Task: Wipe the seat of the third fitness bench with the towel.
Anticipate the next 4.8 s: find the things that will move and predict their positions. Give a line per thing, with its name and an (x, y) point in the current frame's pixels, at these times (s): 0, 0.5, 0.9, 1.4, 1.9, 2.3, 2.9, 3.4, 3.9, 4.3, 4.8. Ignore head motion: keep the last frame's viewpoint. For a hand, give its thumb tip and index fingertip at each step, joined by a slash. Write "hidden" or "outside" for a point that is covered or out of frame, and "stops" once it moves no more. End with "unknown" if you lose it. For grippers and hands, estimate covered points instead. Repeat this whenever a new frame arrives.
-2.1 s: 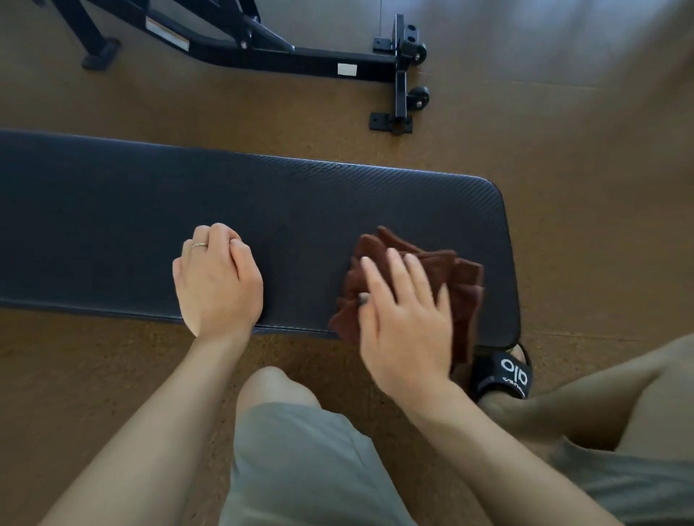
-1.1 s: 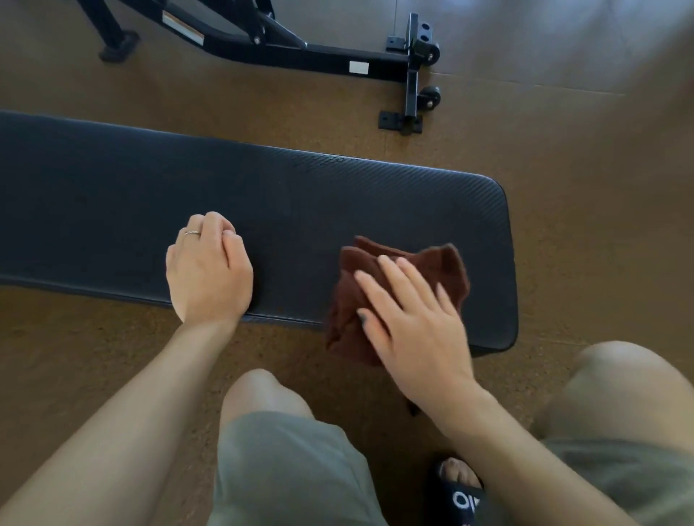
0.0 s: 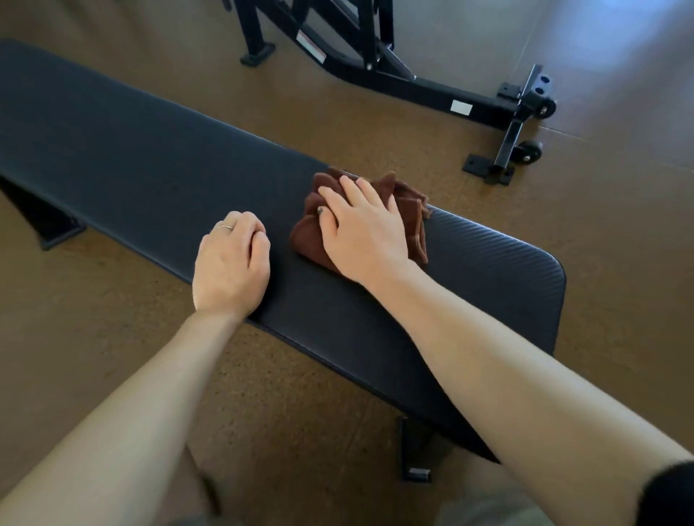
brown folded towel: (361, 220) (353, 289) (309, 234) (423, 312) (423, 329) (310, 286) (297, 229) (427, 236) (316, 249) (298, 177) (507, 259)
left hand: (253, 232)/(258, 244) (244, 215)/(244, 228) (223, 205)/(229, 223) (226, 211)/(230, 229) (226, 211)/(230, 231) (228, 211)/(232, 230) (222, 203)/(230, 223) (221, 209)/(221, 229) stops
right hand: (328, 206)/(326, 190) (308, 274)/(318, 249) (272, 213)/(290, 195) (402, 276)/(436, 263) (407, 290)/(444, 281) (281, 258)/(315, 244) (255, 208)/(272, 192) (399, 201)/(420, 190) (287, 237)/(302, 215) (271, 157)/(282, 154) (498, 229)/(514, 221)

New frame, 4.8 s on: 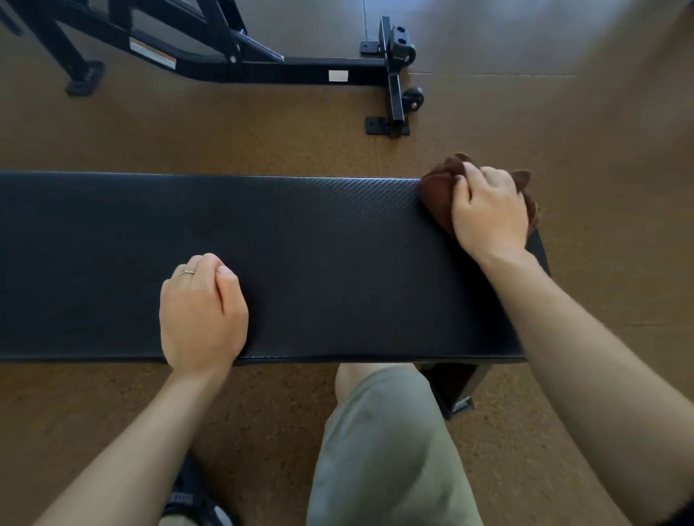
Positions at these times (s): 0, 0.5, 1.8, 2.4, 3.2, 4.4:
brown folded towel: (478, 200) (406, 211) (495, 209) (445, 264) (324, 300) (171, 246)
left hand: (213, 272)/(222, 292) (215, 272)/(223, 294) (214, 270)/(221, 292) (211, 269)/(223, 290) (72, 282)/(94, 278) (43, 272)/(63, 278)
right hand: (465, 178)/(468, 166) (389, 200)/(385, 183) (483, 192)/(487, 172) (422, 251)/(424, 227) (297, 279)/(324, 257) (137, 225)/(152, 206)

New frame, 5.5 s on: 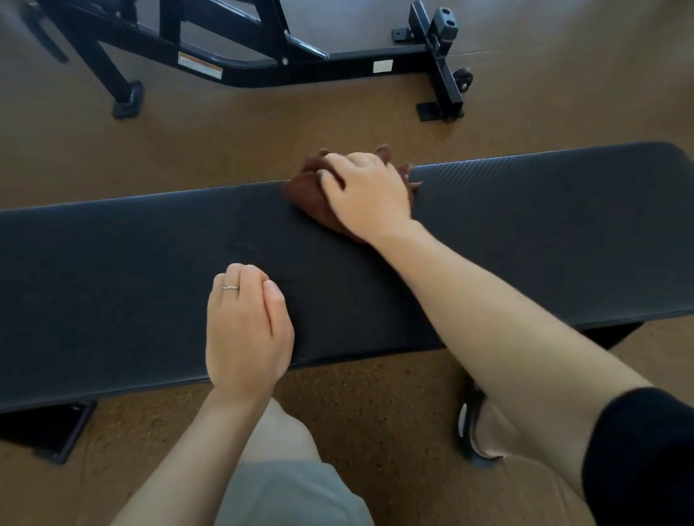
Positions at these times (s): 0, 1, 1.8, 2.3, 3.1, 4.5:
brown folded towel: (351, 193) (379, 302) (318, 314) (296, 294) (341, 290) (307, 305)
left hand: (257, 281)/(267, 297) (269, 283)/(270, 293) (181, 289)/(194, 296) (181, 289)/(195, 298) (184, 289)/(197, 298) (176, 292)/(195, 301)
right hand: (326, 172)/(329, 164) (347, 312)/(350, 273) (280, 326)/(280, 290) (260, 297)/(258, 266) (310, 289)/(310, 255) (274, 315)/(278, 278)

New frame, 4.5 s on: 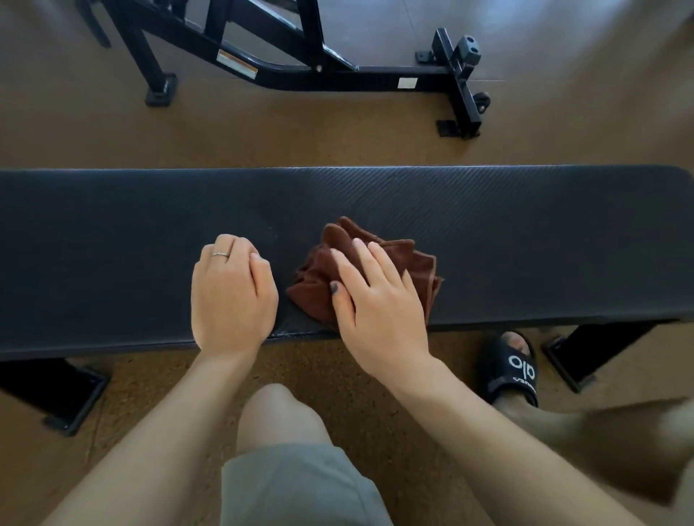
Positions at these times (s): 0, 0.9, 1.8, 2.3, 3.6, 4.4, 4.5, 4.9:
brown folded towel: (364, 275) (315, 189) (181, 213) (342, 188) (312, 259) (202, 279) (160, 299) (166, 223)
left hand: (247, 253)/(256, 265) (229, 255)/(244, 264) (130, 264)/(149, 274) (138, 271)/(157, 278) (59, 262)/(81, 275) (59, 272)/(73, 278) (54, 272)/(71, 277) (51, 270)/(69, 279)
right hand: (337, 280)/(336, 251) (291, 176)/(288, 162) (150, 208)/(143, 198) (316, 174)/(315, 159) (288, 244)/(299, 220) (148, 277)/(191, 245) (99, 308)/(144, 271) (120, 203)/(141, 182)

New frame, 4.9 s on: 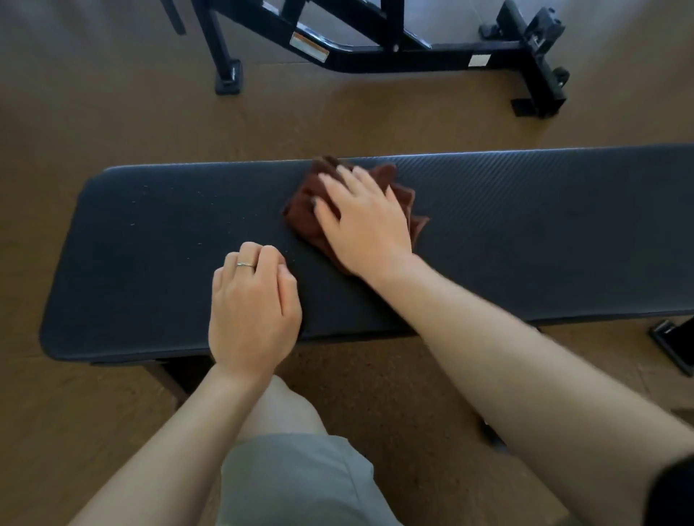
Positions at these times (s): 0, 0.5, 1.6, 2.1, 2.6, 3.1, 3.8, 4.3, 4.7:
brown folded towel: (354, 215) (306, 226) (421, 199) (330, 192) (295, 210) (242, 199) (286, 222) (310, 265) (294, 236)
left hand: (275, 265)/(280, 273) (257, 266)/(268, 280) (266, 269)/(273, 282) (187, 257)/(195, 264) (179, 263)/(196, 271) (173, 268)/(188, 279) (181, 269)/(199, 282) (180, 271)/(199, 283) (169, 269)/(186, 275)
right hand: (320, 195)/(324, 174) (272, 216)/(267, 201) (395, 193)/(403, 171) (300, 177)/(300, 159) (263, 198)/(261, 185) (217, 188)/(212, 179) (267, 215)/(262, 195) (280, 275)/(274, 243) (266, 243)/(258, 214)

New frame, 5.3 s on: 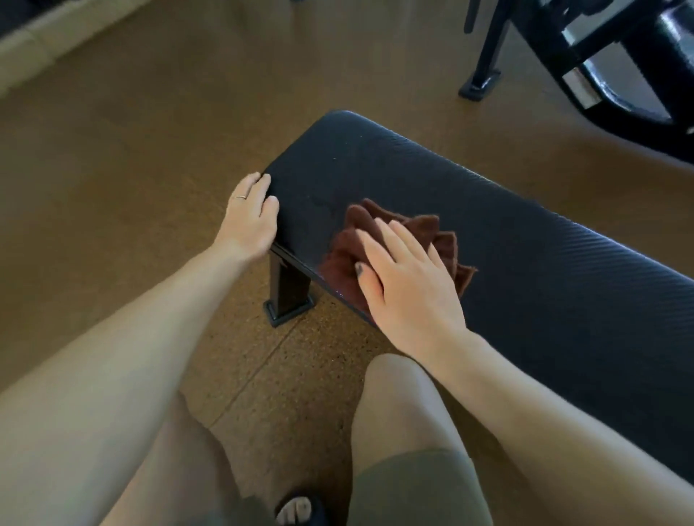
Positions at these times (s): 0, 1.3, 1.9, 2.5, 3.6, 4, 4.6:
brown folded towel: (396, 260) (318, 226) (274, 183) (331, 162) (437, 178) (345, 149) (435, 165)
left hand: (270, 194)/(265, 178) (218, 181)/(267, 182) (209, 183)/(254, 174) (223, 185)/(261, 179) (228, 182)/(262, 184) stops
right hand: (363, 260)/(360, 232) (292, 234)/(295, 210) (239, 180)/(248, 170) (306, 163)/(313, 145) (417, 157)/(426, 146) (325, 142)/(331, 127) (437, 131)/(442, 157)

